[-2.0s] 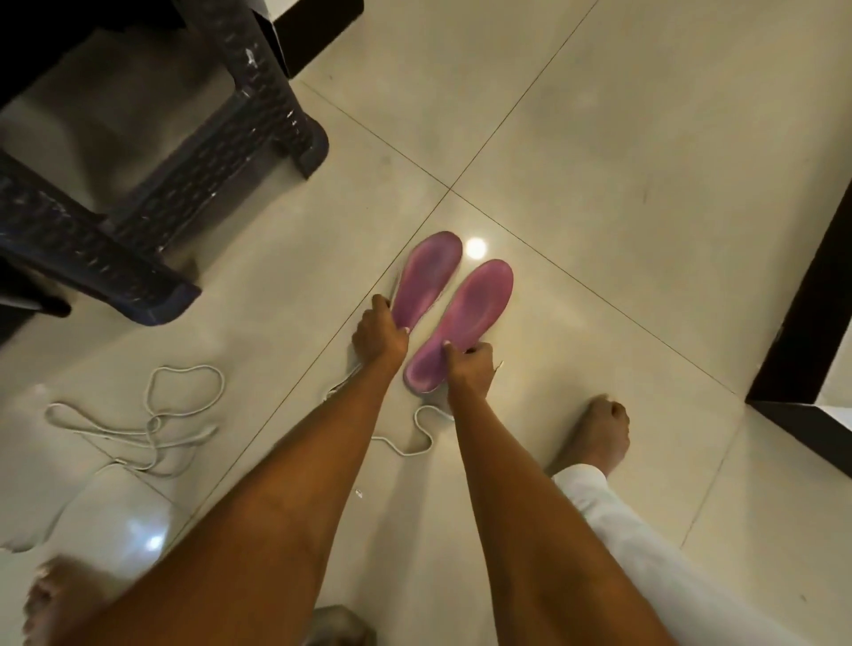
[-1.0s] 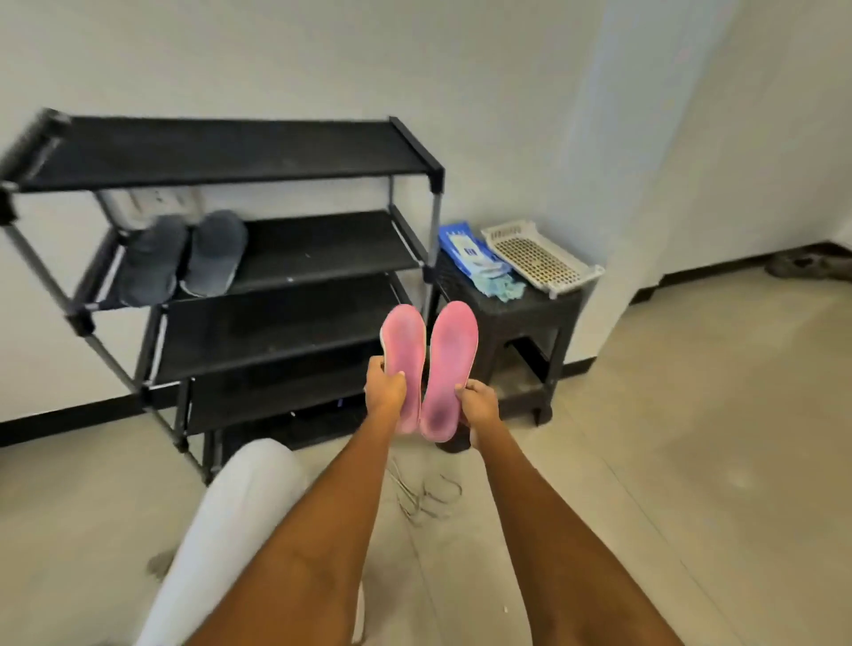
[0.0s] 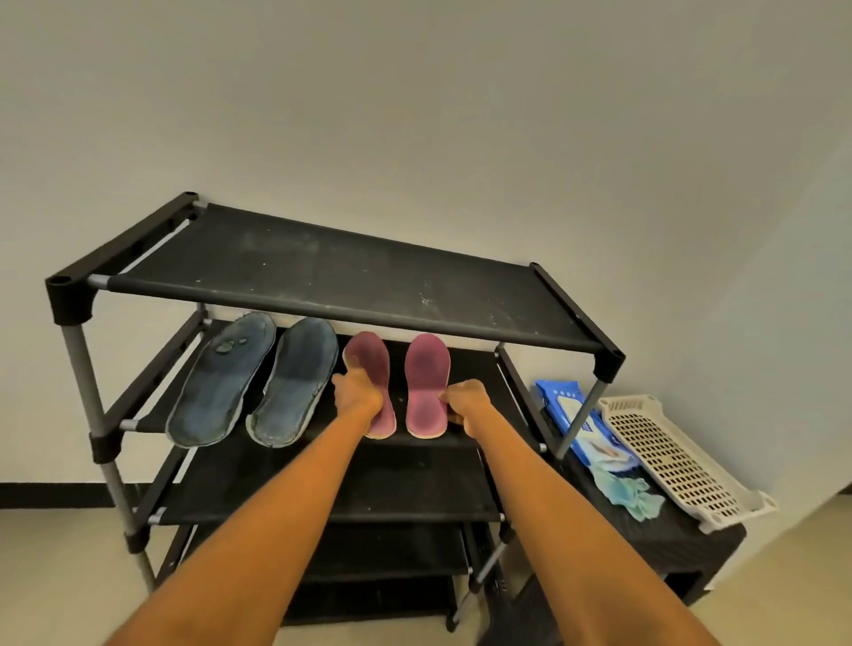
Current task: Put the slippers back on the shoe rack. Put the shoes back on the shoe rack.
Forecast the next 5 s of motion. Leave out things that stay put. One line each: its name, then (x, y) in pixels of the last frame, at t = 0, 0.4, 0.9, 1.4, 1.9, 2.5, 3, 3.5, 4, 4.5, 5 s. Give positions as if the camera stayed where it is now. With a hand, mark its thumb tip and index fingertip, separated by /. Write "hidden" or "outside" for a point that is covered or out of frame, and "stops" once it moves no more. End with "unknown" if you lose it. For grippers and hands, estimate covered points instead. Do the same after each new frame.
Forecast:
left hand: (370, 386)/(350, 360) (377, 394)/(363, 360) (359, 412)/(358, 399) (201, 574)/(211, 557) (186, 590)/(198, 583) outside outside outside outside outside outside
right hand: (442, 403)/(439, 402) (438, 397)/(444, 398) (388, 448)/(396, 429) (195, 604)/(207, 590) (217, 571)/(204, 577) outside outside outside outside outside outside

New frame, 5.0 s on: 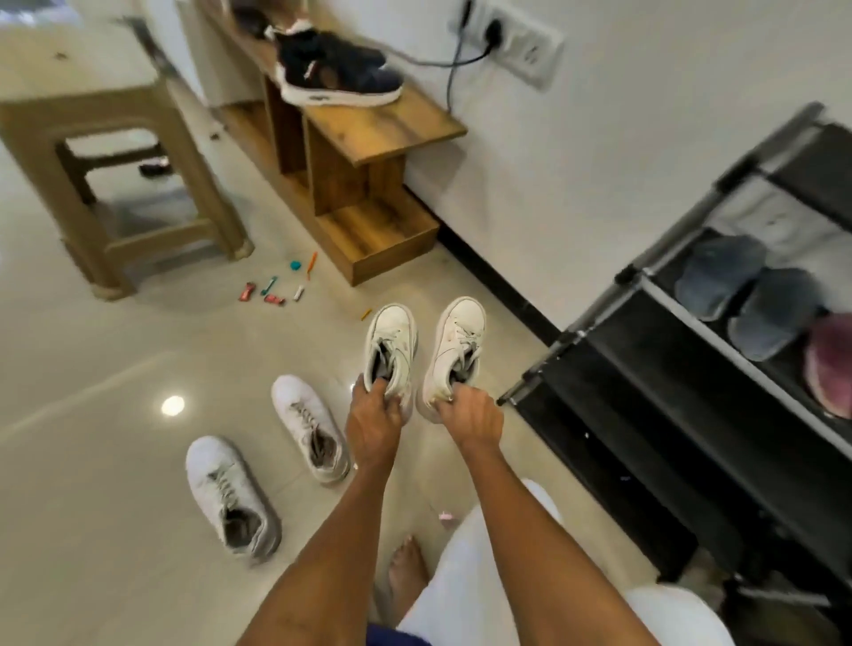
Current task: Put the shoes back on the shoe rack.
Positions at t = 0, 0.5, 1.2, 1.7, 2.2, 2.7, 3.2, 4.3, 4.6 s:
cream sneaker with pink heel: (390, 357) (552, 257) outside outside outside outside stops
cream sneaker with pink heel: (454, 354) (689, 298) outside outside outside outside stops
white sneaker: (232, 495) (232, 495) (232, 495) (232, 495) (232, 495) (232, 495) (232, 495) (242, 472) (293, 392)
white sneaker: (310, 428) (310, 428) (310, 428) (310, 428) (310, 428) (310, 428) (310, 428) (313, 421) (350, 375)
left hand: (391, 402)/(384, 390) (554, 340)/(540, 323) outside outside outside (656, 178)/(632, 167) (355, 396)/(344, 395) (279, 511)/(263, 514) (317, 444)/(302, 439)
right hand: (439, 397)/(452, 397) (662, 366)/(682, 370) outside outside outside (679, 213)/(679, 193) (370, 402)/(371, 391) (335, 453)/(337, 451) (363, 409)/(368, 407)

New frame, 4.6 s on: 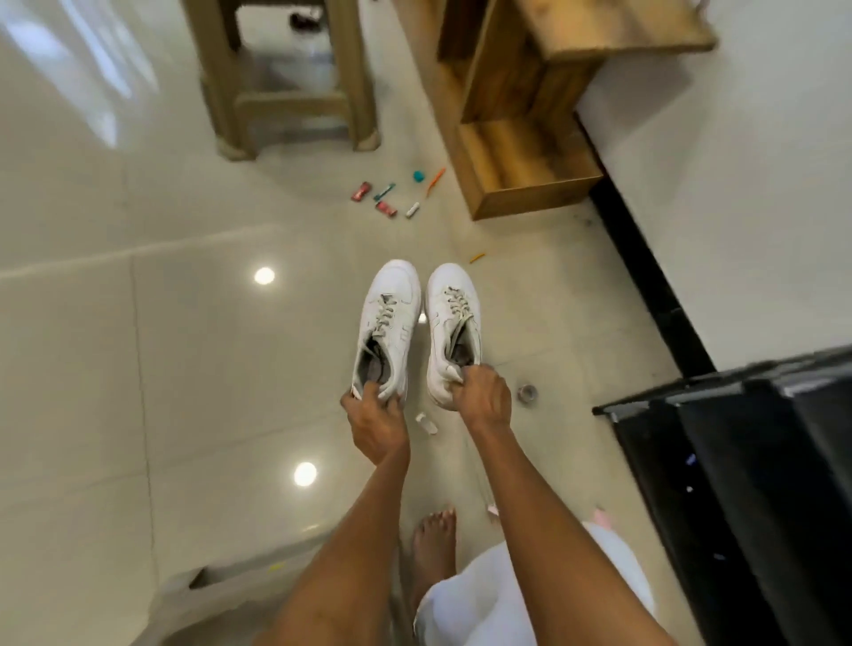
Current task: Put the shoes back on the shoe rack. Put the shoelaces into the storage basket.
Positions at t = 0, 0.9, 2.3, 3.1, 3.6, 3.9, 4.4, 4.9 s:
white sneaker: (386, 330) outside hidden hidden hidden hidden hidden hidden
white sneaker: (453, 332) outside hidden hidden hidden hidden hidden hidden
left hand: (396, 399)/(381, 387) (728, 498)/(685, 444) unknown
right hand: (458, 379)/(462, 377) outside unknown

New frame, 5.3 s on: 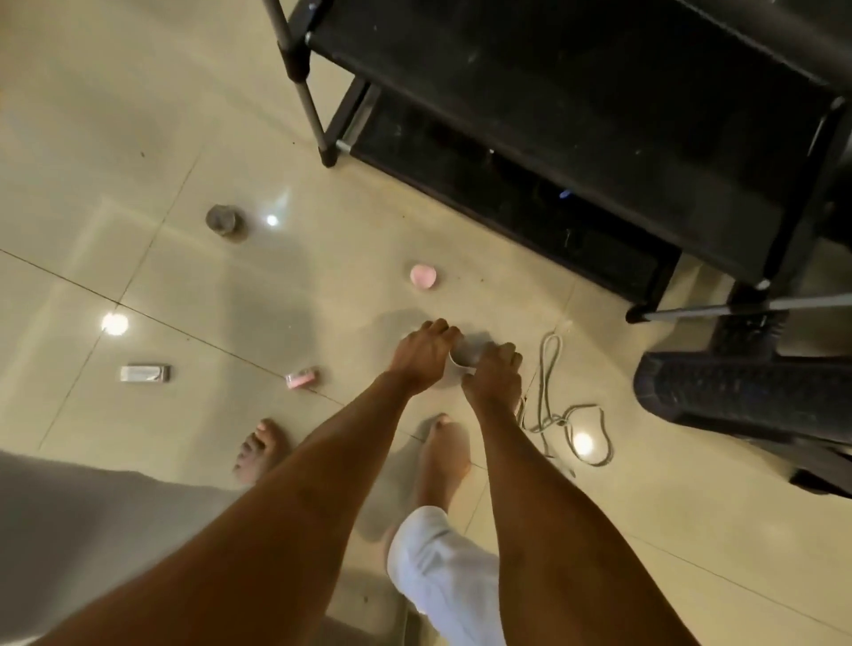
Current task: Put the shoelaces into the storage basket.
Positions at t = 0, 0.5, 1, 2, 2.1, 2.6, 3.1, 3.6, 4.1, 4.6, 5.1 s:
left hand: (444, 345)/(454, 332) (505, 377)/(523, 362) unknown
right hand: (475, 371)/(488, 350) (540, 380)/(526, 370) unknown

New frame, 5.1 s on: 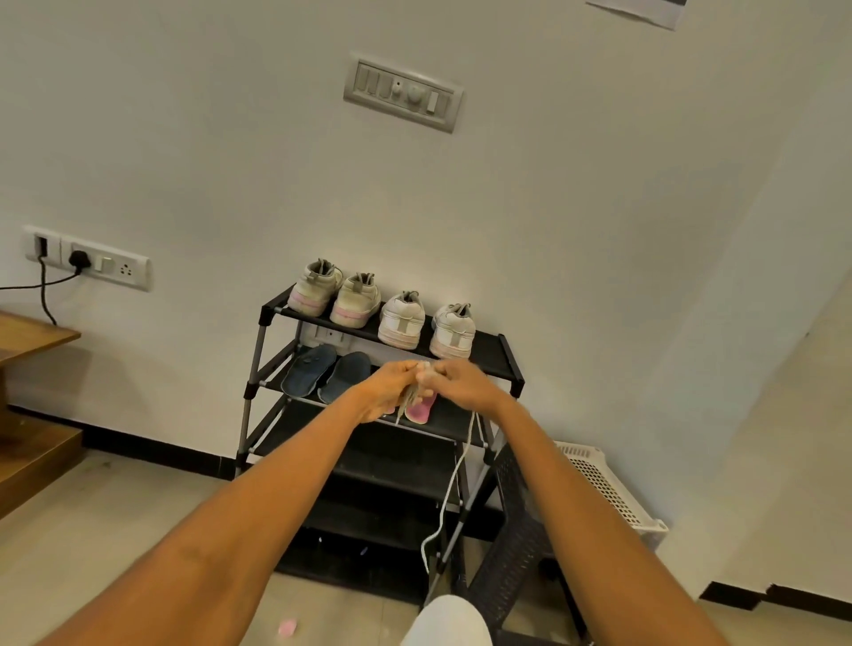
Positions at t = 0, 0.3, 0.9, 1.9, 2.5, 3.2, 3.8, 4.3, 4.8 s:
off-white shoelace: (414, 389) (416, 387) (404, 401) (419, 415) (431, 407) (431, 420) (467, 437) (506, 459) (623, 483)
left hand: (423, 369)/(438, 378) (424, 366)/(446, 377) (416, 385)/(431, 391) (426, 399)/(445, 411) (422, 377)/(442, 391) (421, 392)/(436, 398) (463, 402)/(472, 421) (487, 439)/(499, 448) (617, 486)/(621, 490)
right hand: (420, 376)/(430, 394) (448, 362)/(446, 384) (411, 385)/(421, 405) (428, 375)/(428, 380) (440, 393)/(416, 400) (437, 415)/(423, 421) (464, 435)/(450, 436) (504, 467)/(492, 460) (620, 502)/(619, 503)

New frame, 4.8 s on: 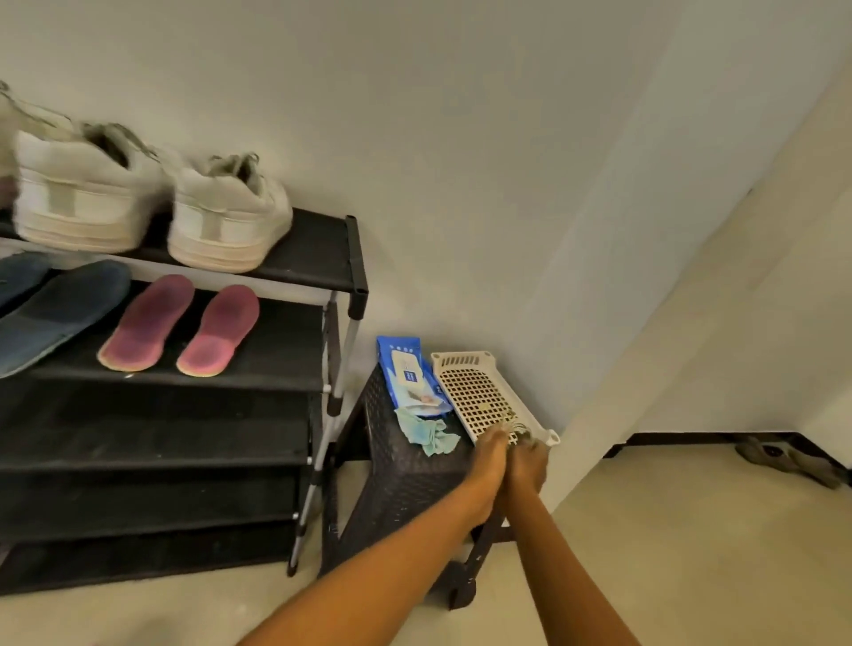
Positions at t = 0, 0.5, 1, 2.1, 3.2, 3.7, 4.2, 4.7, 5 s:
off-white shoelace: (514, 434) (494, 416) (478, 426) hidden (477, 491) stops
left hand: (507, 429)/(511, 427) (496, 453)/(493, 440) (469, 437)/(472, 422) outside outside outside outside outside (457, 608)/outside
right hand: (510, 437)/(508, 436) (505, 409)/(500, 417) (485, 420)/(478, 421) outside outside outside outside outside/(475, 612) outside/(490, 638)

